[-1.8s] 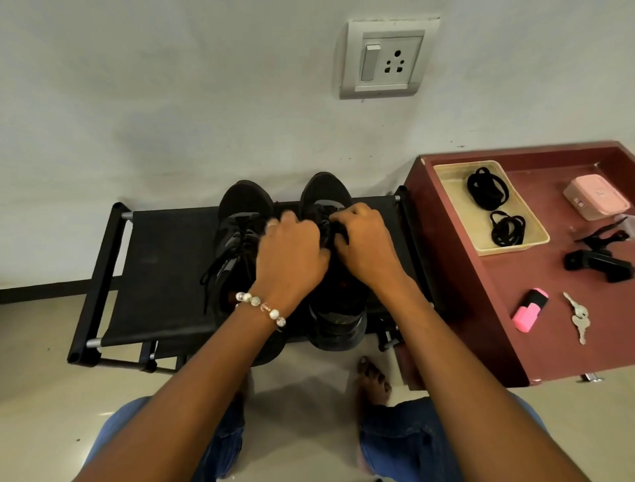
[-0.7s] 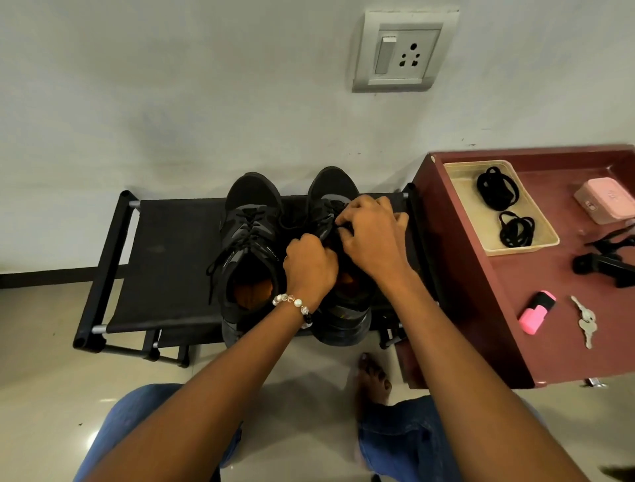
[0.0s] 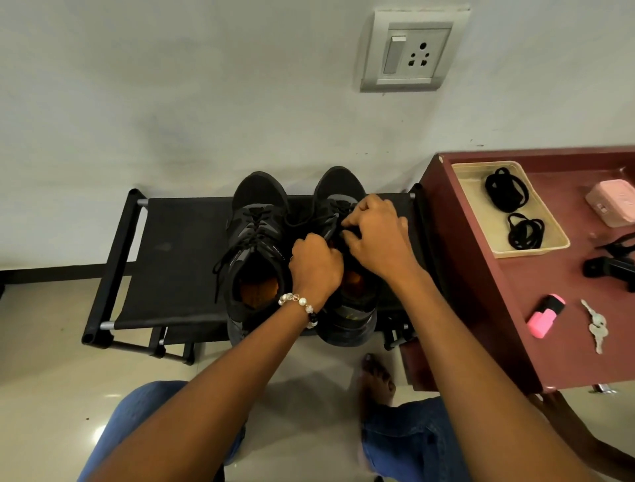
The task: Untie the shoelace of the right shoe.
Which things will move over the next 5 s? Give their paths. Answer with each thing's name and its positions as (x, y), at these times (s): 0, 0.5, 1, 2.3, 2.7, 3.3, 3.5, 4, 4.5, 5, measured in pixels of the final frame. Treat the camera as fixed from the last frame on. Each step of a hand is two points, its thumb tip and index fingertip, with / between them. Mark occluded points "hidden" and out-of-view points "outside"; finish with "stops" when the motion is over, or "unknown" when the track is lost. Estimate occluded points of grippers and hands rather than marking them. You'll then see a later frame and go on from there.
black shoelace: (340, 215) (361, 210) (335, 216) (351, 214) (336, 215) (341, 213) (349, 211) (353, 214) (354, 213) (358, 214)
left hand: (327, 249)/(325, 252) (327, 244)/(326, 252) (327, 246)/(322, 247) (324, 247)/(324, 246) (325, 246)/(325, 249) (323, 245)/(323, 246) (328, 243)/(324, 245) (340, 208)/(329, 227) (347, 215)/(347, 206) (352, 209)/(348, 210)
right hand: (342, 229)/(341, 220) (400, 169)/(397, 177) (343, 223)/(340, 221) (367, 185)/(368, 196) (340, 230)/(345, 212) (356, 208)/(350, 223) (364, 207)/(366, 223) (377, 197)/(400, 203) (358, 238)/(377, 230) (367, 234)/(379, 243)

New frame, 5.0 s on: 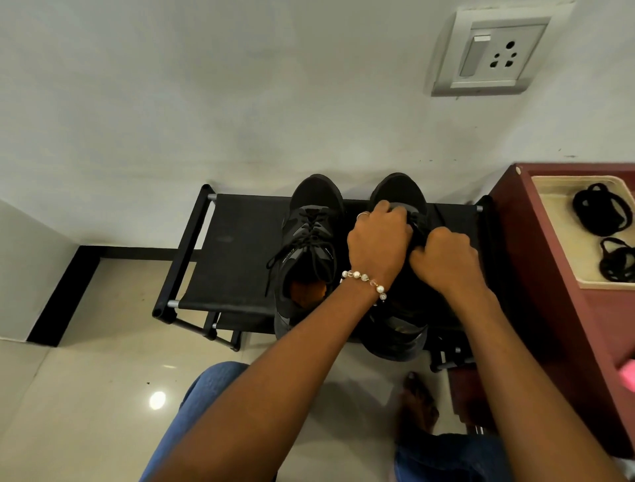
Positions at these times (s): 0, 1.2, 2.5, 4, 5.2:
black shoelace: (411, 223) (389, 218) (401, 221) (383, 202) (391, 217)
left hand: (405, 217)/(400, 218) (355, 198)/(367, 201) (384, 221)/(384, 218) (358, 174)/(374, 185) (371, 208)/(386, 212)
right hand: (418, 244)/(431, 255) (406, 245)/(419, 242) (409, 244)/(416, 245) stops

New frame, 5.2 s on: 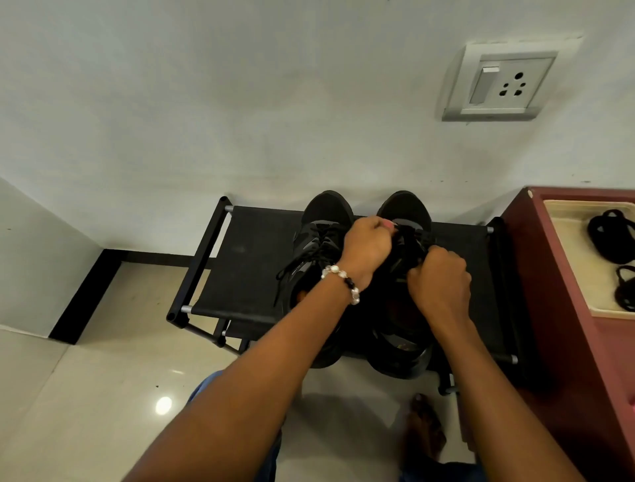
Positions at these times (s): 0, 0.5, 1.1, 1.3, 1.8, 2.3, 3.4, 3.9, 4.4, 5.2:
black shoelace: (405, 237) (391, 236) (398, 237) (405, 238) (391, 243) (410, 240) (425, 241) (401, 235) (395, 234) (428, 240)
left hand: (385, 226)/(400, 231) (360, 219)/(374, 220) (387, 236)/(376, 241) (400, 250)/(382, 244) (388, 271)/(375, 268) (392, 269)/(374, 266) (390, 270)/(364, 240) (390, 271)/(367, 242) (391, 270)/(361, 237) (388, 268)/(359, 236)
right hand: (420, 262)/(426, 264) (418, 263)/(425, 262) (411, 257)/(420, 257) (406, 247)/(408, 221) (405, 245)/(406, 239) (434, 225)/(429, 236) (464, 213)/(460, 214) (413, 231)/(409, 233) (403, 232)/(400, 222) (462, 201)/(456, 201)

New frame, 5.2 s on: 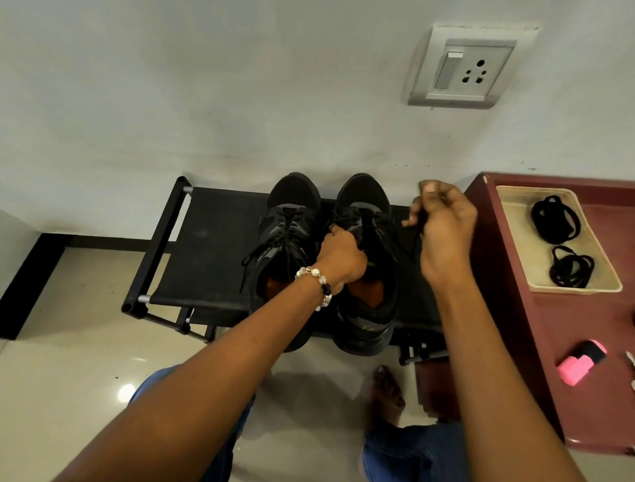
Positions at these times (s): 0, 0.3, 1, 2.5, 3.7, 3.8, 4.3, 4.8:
black shoelace: (393, 225) (359, 221) (392, 225) (360, 217) (359, 214) (374, 230) (376, 223) (346, 211)
left hand: (354, 252)/(326, 220) (357, 255)/(328, 221) (360, 253)/(347, 241) (346, 199)/(346, 204) (363, 180)/(365, 183) (384, 215)/(381, 212) (367, 215)/(362, 228) (337, 156)/(344, 164)
right hand: (425, 187)/(419, 187) (370, 224)/(366, 221) (435, 219)/(427, 230) (386, 251)/(397, 262) (389, 255)/(393, 265) (387, 251)/(392, 260) (384, 250)/(392, 259) (388, 254)/(393, 265)

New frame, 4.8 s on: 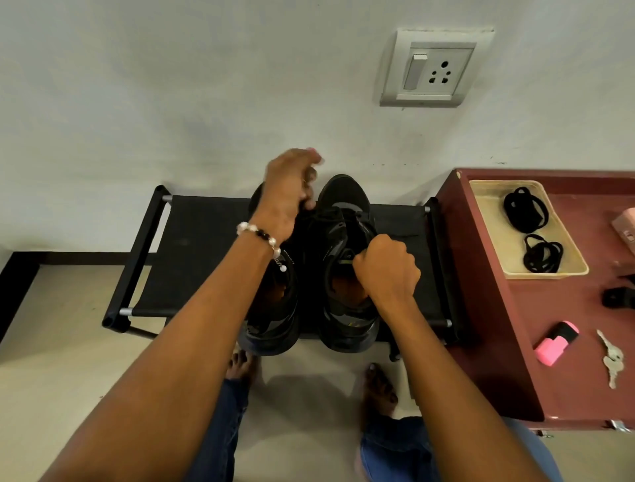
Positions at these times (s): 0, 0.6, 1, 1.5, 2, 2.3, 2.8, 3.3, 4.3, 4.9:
black shoelace: (325, 211) (359, 219) (359, 224) (320, 187) (360, 223) (346, 215) (357, 226) (357, 220) (343, 222) (355, 216)
left hand: (314, 158)/(321, 165) (352, 216)/(352, 207) (347, 212)/(341, 225) (293, 142)/(293, 137) (348, 216)/(341, 228) (336, 199)/(345, 208) (359, 214)/(355, 216) (344, 214)/(343, 226) (341, 249)/(330, 250) (336, 244)/(322, 239)
right hand: (370, 251)/(375, 261) (368, 249)/(375, 253) (367, 248)/(375, 256) (367, 249)/(373, 257) (367, 247)/(375, 255) (367, 247)/(374, 256) (366, 245)/(374, 254) (366, 246)/(375, 255) (356, 223)/(345, 210) (373, 205)/(373, 212)

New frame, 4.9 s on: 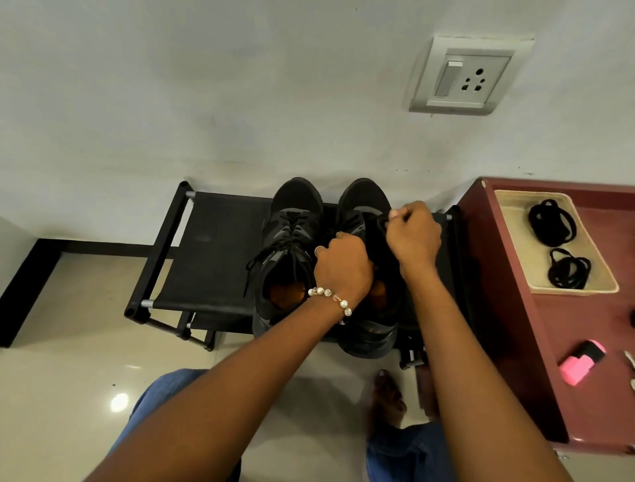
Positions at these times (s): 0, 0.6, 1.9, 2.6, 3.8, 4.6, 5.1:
black shoelace: (377, 221) (364, 223) (362, 223) (363, 225) (388, 203) (369, 221) (384, 224)
left hand: (357, 248)/(343, 242) (348, 246)/(344, 246) (349, 246)/(346, 248) (353, 247)/(347, 246) (358, 253)/(347, 249) (354, 249)/(348, 249) (358, 251)/(351, 255)
right hand: (397, 211)/(395, 218) (378, 224)/(372, 220) (377, 225)/(371, 224) (372, 226)/(370, 222) (417, 191)/(410, 191) (382, 220)/(384, 227) (403, 216)/(408, 214)

